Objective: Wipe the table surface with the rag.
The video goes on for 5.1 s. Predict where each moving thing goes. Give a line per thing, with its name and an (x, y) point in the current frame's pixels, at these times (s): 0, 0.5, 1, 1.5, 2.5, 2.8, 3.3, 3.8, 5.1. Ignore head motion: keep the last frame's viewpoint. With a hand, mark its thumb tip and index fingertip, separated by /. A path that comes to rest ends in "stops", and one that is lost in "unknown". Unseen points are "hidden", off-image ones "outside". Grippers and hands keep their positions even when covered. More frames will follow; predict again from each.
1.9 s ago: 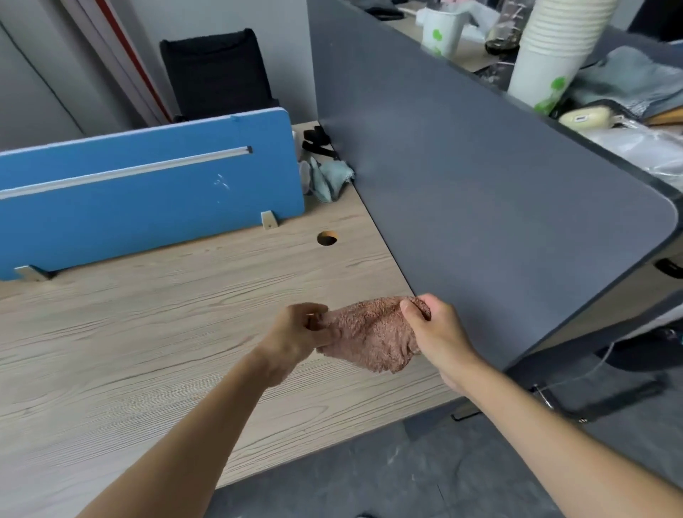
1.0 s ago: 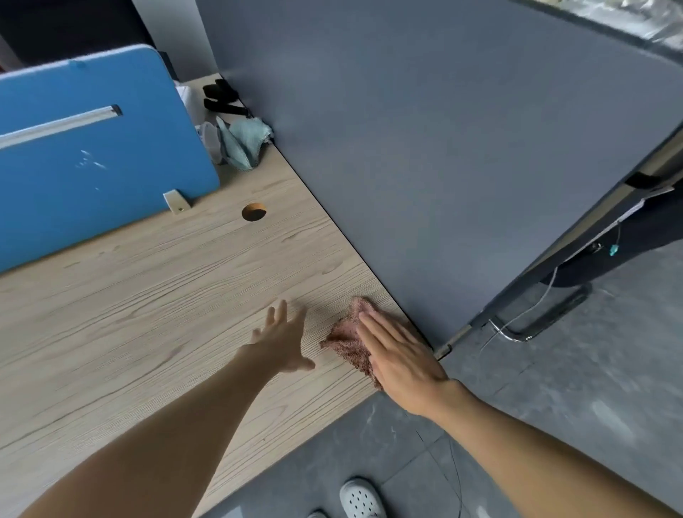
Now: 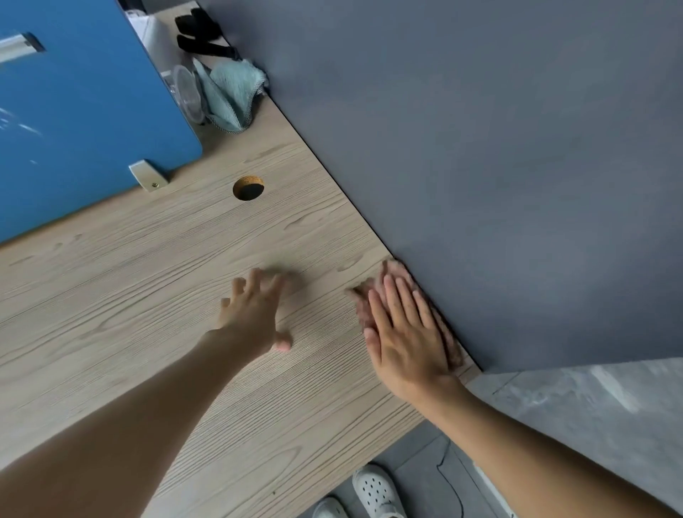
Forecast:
pinkish-brown rag: (403, 315) (379, 304) (366, 273) (350, 252) (320, 208) (312, 185) (303, 176) (276, 170) (294, 202)
left hand: (292, 347)/(287, 274) (269, 329)/(263, 256) (268, 318)/(251, 254) (252, 294)/(228, 239) (235, 278)/(214, 202) (237, 277)/(213, 202) (221, 268)/(212, 200) stops
right hand: (371, 326)/(378, 289) (351, 321)/(353, 283) (340, 279)/(344, 247) (325, 260)/(328, 228) (292, 212)/(299, 185) (286, 188)/(294, 167) (276, 184)/(282, 162) (253, 176)/(249, 159) (273, 210)/(273, 185)

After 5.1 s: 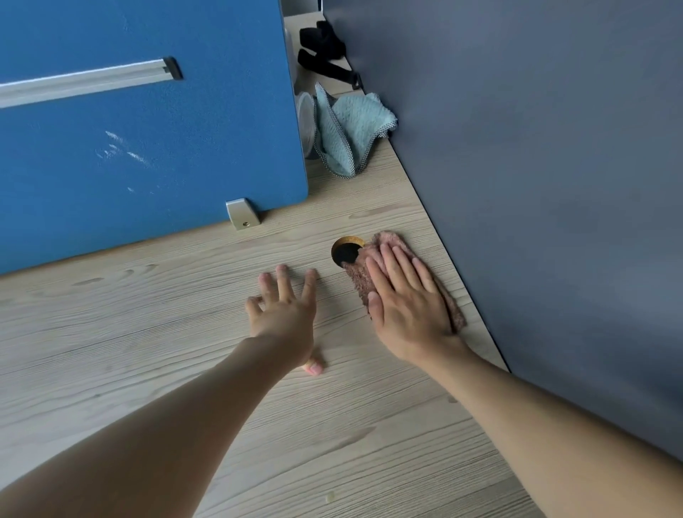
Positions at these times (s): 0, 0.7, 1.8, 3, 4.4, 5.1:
pinkish-brown rag: (401, 284) (397, 339) (421, 392) outside outside outside
left hand: (301, 353)/(308, 263) (323, 370)/(313, 287) (298, 418)/(304, 325) (302, 422)/(304, 330) outside outside/(427, 514)
right hand: (376, 290)/(379, 255) (369, 356)/(367, 312) (387, 403)/(396, 353) outside/(427, 468) outside/(507, 491) (465, 512)/(451, 447)

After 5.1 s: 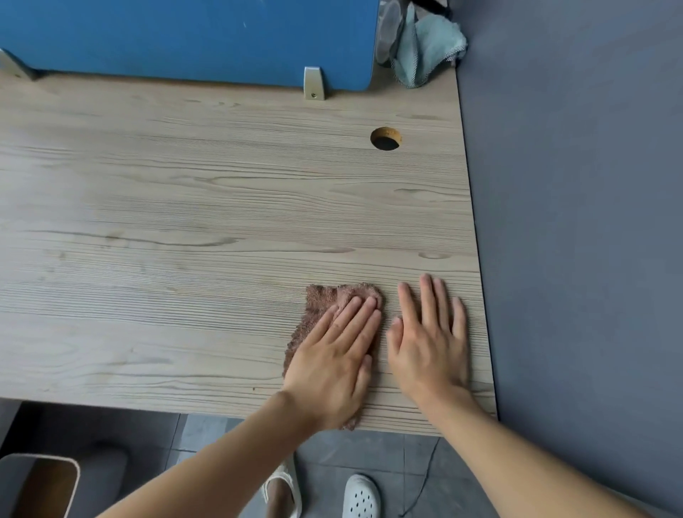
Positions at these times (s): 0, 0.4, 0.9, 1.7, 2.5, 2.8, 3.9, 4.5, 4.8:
pinkish-brown rag: (332, 344) (317, 327) (315, 287) (318, 248) (334, 219) (328, 200) (340, 176) (335, 158) (340, 149)
left hand: (366, 355)/(371, 310) (346, 341)/(361, 300) (351, 299)/(353, 256) (350, 258)/(350, 220) (364, 227)/(366, 195) (356, 207)/(358, 178) (365, 182)/(372, 156) (357, 163)/(369, 141) (365, 155)/(372, 131)
right hand: (400, 321)/(408, 288) (398, 316)/(408, 295) (387, 285)/(402, 260) (391, 244)/(410, 227) (389, 251)/(410, 233) (397, 206)/(415, 191) (397, 205)/(416, 192) (390, 182)/(406, 167) (389, 182)/(406, 167)

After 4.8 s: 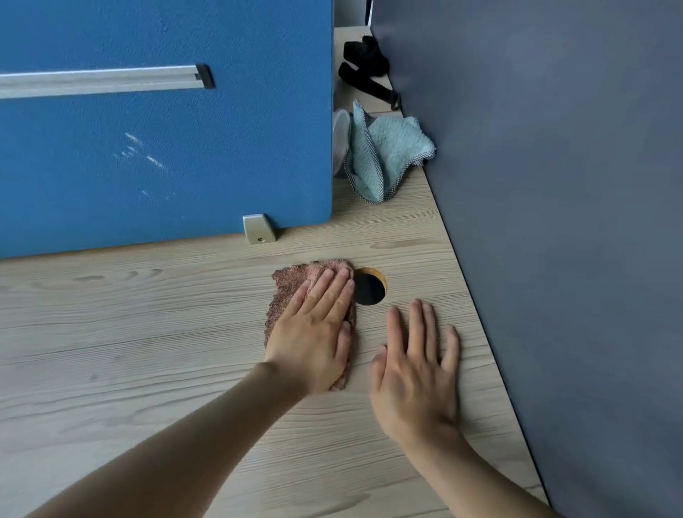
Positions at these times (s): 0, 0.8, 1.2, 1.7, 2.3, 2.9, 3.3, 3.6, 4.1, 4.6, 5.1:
pinkish-brown rag: (311, 316) (293, 273) (294, 290) (297, 335) (292, 353) (287, 420) (280, 431) (293, 468) (257, 475) outside outside
left hand: (346, 322)/(346, 278) (324, 262)/(313, 226) (331, 296)/(324, 255) (332, 346)/(331, 301) (325, 359)/(318, 312) (326, 437)/(323, 377) (317, 443)/(315, 383) (335, 490)/(336, 424) (300, 480)/(288, 415) outside/(330, 496) outside
right hand: (384, 352)/(398, 315) (386, 349)/(398, 312) (387, 349)/(398, 313) (385, 351)/(397, 313) (387, 400)/(389, 354) (380, 440)/(388, 384) (380, 438)/(387, 383) (379, 444)/(386, 387) outside/(388, 463) outside/(390, 506) outside

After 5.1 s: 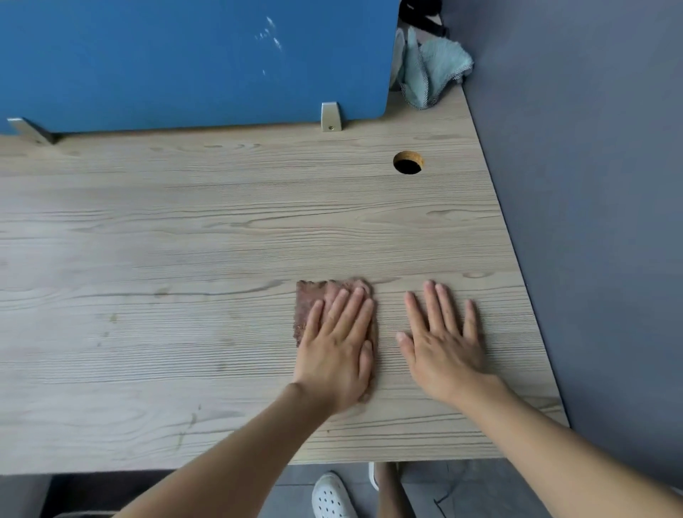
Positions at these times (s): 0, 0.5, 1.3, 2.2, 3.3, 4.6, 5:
pinkish-brown rag: (335, 329) (330, 352) (328, 377) (292, 387) (264, 330) (287, 303) (271, 286)
left hand: (366, 343)/(363, 302) (368, 371)/(361, 326) (360, 382)/(352, 335) (326, 387)/(314, 340) (300, 334)/(292, 292) (319, 308)/(318, 267) (302, 290)/(301, 251)
right hand: (402, 328)/(409, 289) (391, 350)/(393, 309) (391, 348)/(393, 307) (354, 326)/(361, 292) (344, 303)/(354, 272) (344, 304)/(354, 272) (340, 269)/(354, 243)

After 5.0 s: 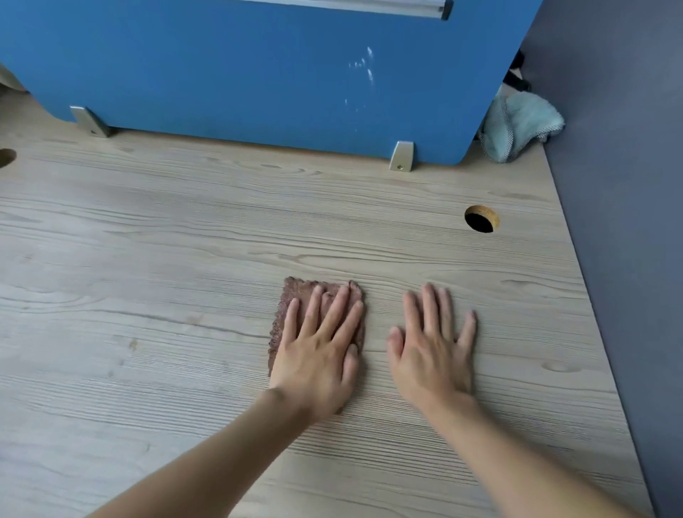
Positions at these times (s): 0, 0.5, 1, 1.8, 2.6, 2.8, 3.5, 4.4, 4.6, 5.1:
pinkish-brown rag: (316, 335) (328, 322) (320, 293) (328, 284) (319, 255) (323, 256) (322, 230) (342, 224) (339, 214) (343, 200)
left hand: (350, 348)/(354, 300) (355, 336)/(365, 292) (350, 300)/(352, 259) (358, 292)/(362, 255) (345, 264)/(348, 230) (354, 268)/(353, 231) (346, 238)/(348, 205) (372, 231)/(372, 200) (364, 219)/(368, 188) (372, 200)/(369, 171)
right hand: (396, 329)/(412, 298) (397, 331)/(412, 298) (396, 332)/(412, 299) (414, 324)/(430, 293) (401, 278)/(414, 253) (400, 279)/(414, 254) (400, 279)/(413, 254) (396, 249)/(407, 228) stops

